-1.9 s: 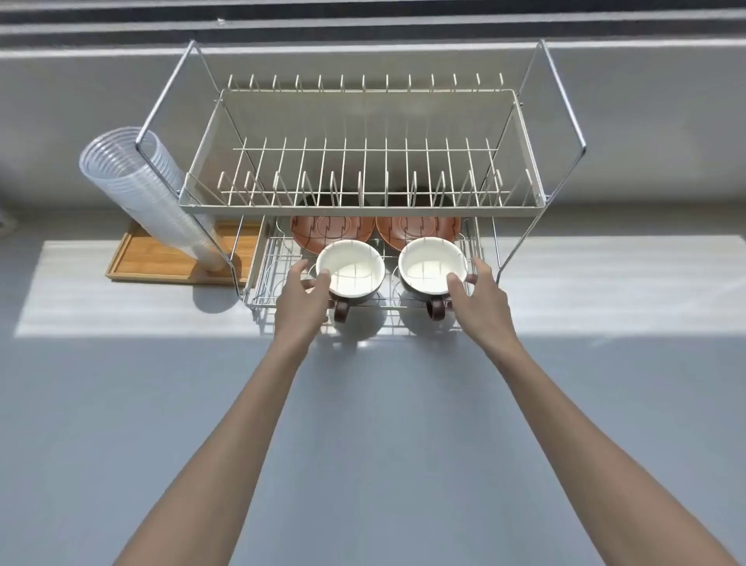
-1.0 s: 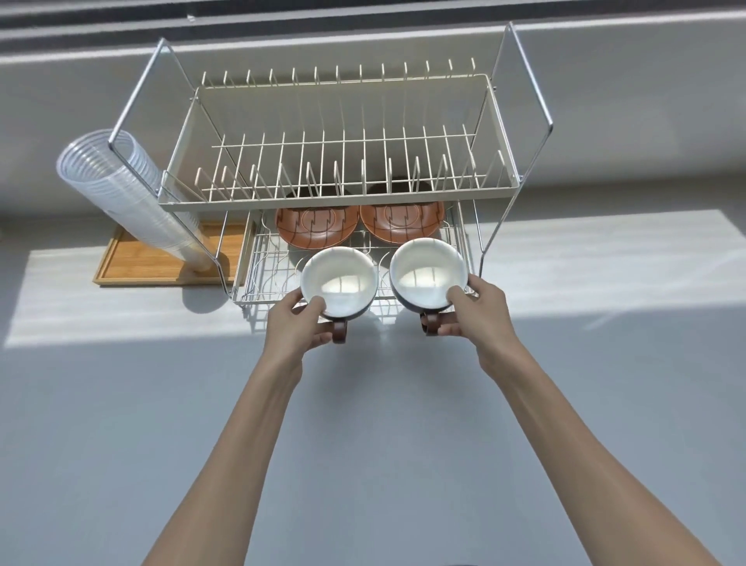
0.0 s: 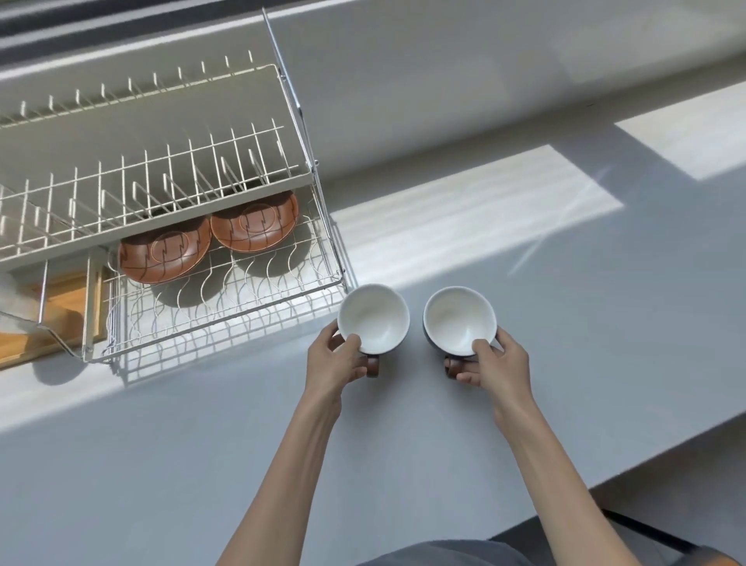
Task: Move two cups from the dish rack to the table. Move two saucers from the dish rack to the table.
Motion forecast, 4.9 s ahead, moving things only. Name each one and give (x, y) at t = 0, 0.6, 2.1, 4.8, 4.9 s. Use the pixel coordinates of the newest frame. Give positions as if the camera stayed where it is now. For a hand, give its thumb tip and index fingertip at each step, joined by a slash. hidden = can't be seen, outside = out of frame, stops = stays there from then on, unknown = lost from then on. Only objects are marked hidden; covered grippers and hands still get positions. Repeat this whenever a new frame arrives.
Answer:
brown saucer: (254, 217) (254, 217) (254, 217) (256, 235) (255, 240)
left hand: (352, 344)/(354, 319) (360, 333)/(354, 309) (304, 361)/(303, 343) (231, 269)/(226, 261) (229, 273)/(224, 267)
right hand: (478, 350)/(471, 325) (487, 341)/(481, 318) (386, 363)/(389, 341) (268, 215)/(292, 207) (253, 208)/(288, 205)

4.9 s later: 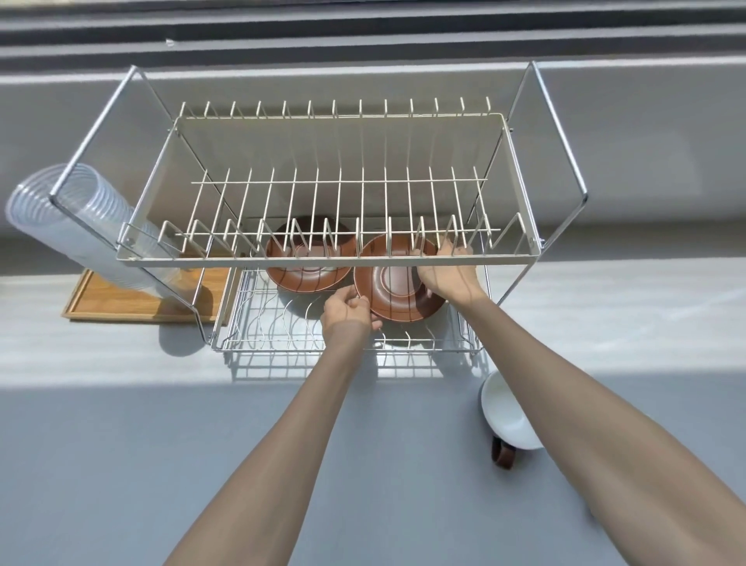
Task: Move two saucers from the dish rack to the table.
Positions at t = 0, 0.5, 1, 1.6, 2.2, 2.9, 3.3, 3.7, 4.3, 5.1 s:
brown saucer: (400, 278) (396, 330) (390, 467) outside outside outside outside outside stops
left hand: (361, 302)/(354, 291) (347, 325)/(361, 337) (315, 439)/(347, 443) (426, 530)/(458, 557) (514, 545)/(531, 565) (523, 542)/outside outside/(516, 548) (450, 544)/(439, 507) (312, 464)/(303, 432) (279, 292)/(275, 280)
right hand: (411, 246)/(436, 248) (429, 296)/(435, 294) (432, 424)/(438, 404) (541, 553)/(542, 533) outside outside outside (501, 559)/(515, 522) (364, 449)/(374, 405) (332, 274)/(343, 251)

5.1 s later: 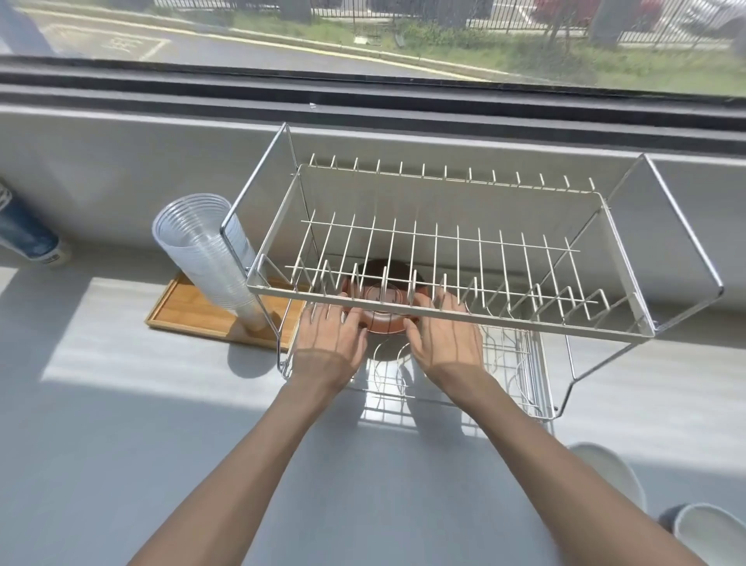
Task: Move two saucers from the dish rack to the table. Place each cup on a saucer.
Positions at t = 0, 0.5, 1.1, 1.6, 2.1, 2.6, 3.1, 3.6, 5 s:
brown cup with white interior: (709, 537) (709, 537) (709, 537) (709, 537) (709, 537) (709, 537) (709, 537) (709, 537) (709, 554)
brown saucer: (384, 296) (383, 295) (392, 322) (426, 394) (469, 530) outside outside outside outside
left hand: (357, 330)/(352, 317) (376, 279)/(361, 288) (371, 304)/(356, 301) (409, 375)/(390, 352) (447, 498)/(439, 472) outside/(454, 532) outside/(467, 550) outside/(526, 544) outside/(683, 496)

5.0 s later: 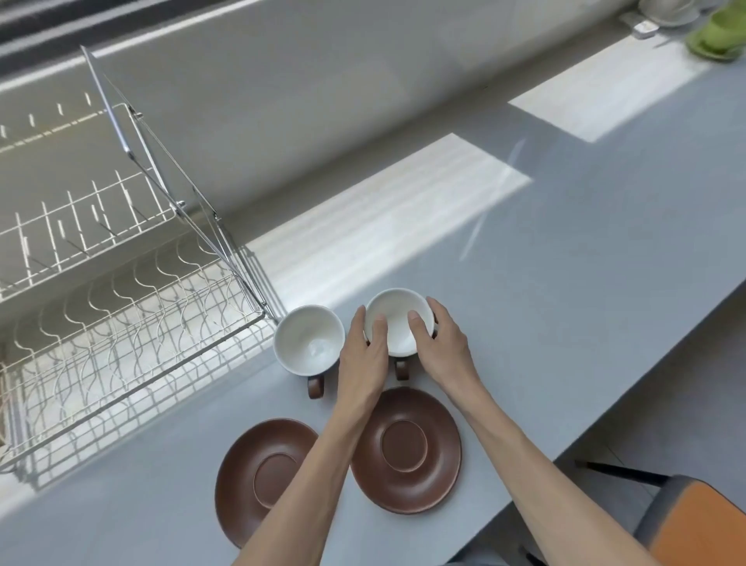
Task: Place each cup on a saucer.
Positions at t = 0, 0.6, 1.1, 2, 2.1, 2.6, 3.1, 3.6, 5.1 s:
brown cup with white interior: (310, 342) (310, 342) (310, 342) (310, 342) (310, 342) (310, 342) (308, 341) (298, 365) (261, 488)
brown cup with white interior: (399, 323) (395, 370) (398, 440) (405, 451) stops
left hand: (382, 312)/(361, 301) (359, 360)/(376, 358) (352, 436)/(369, 423) (362, 430)/(362, 417) (339, 422)/(339, 408) (291, 360)/(263, 326) (275, 337)/(274, 323) (256, 361)/(278, 354) (216, 499)/(229, 477)
right hand: (415, 312)/(429, 296) (416, 357)/(430, 334) (422, 427)/(430, 400) (410, 409)/(420, 387) (395, 390)/(408, 364) (318, 346)/(328, 305) (309, 333)/(332, 301) (299, 354)/(323, 321) (255, 488)/(277, 435)

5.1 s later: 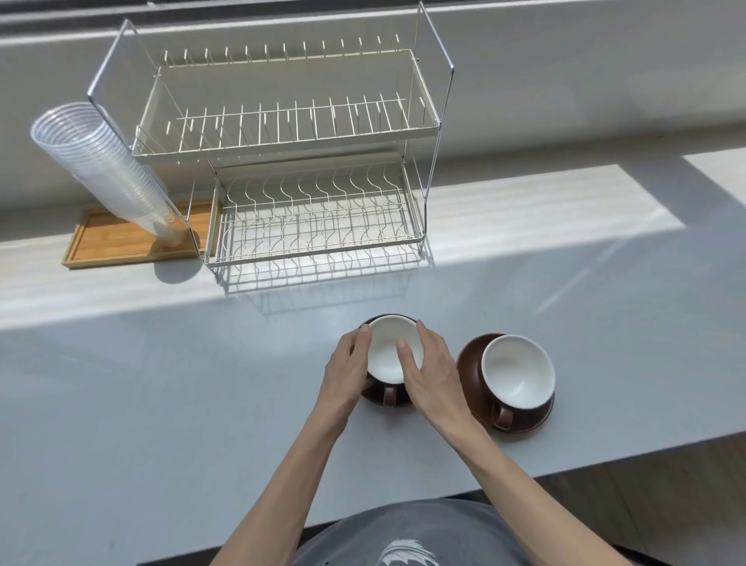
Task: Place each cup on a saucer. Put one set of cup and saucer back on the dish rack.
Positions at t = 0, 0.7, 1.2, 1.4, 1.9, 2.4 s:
brown cup with white interior: (392, 351) (393, 352) (382, 327) (374, 298) (361, 226) (358, 190)
brown saucer: (389, 366) (392, 365) (383, 343) (375, 318) (363, 249) (361, 212)
left hand: (371, 336)/(374, 332) (364, 329)/(367, 332) (350, 313)/(356, 310) (337, 284)/(342, 282) (328, 214)/(333, 216) (328, 181)/(330, 181)
right hand: (403, 339)/(419, 318) (431, 341)/(421, 362) (415, 305)/(413, 331) (408, 275)/(404, 300) (396, 210)/(392, 226) (389, 174)/(387, 188)

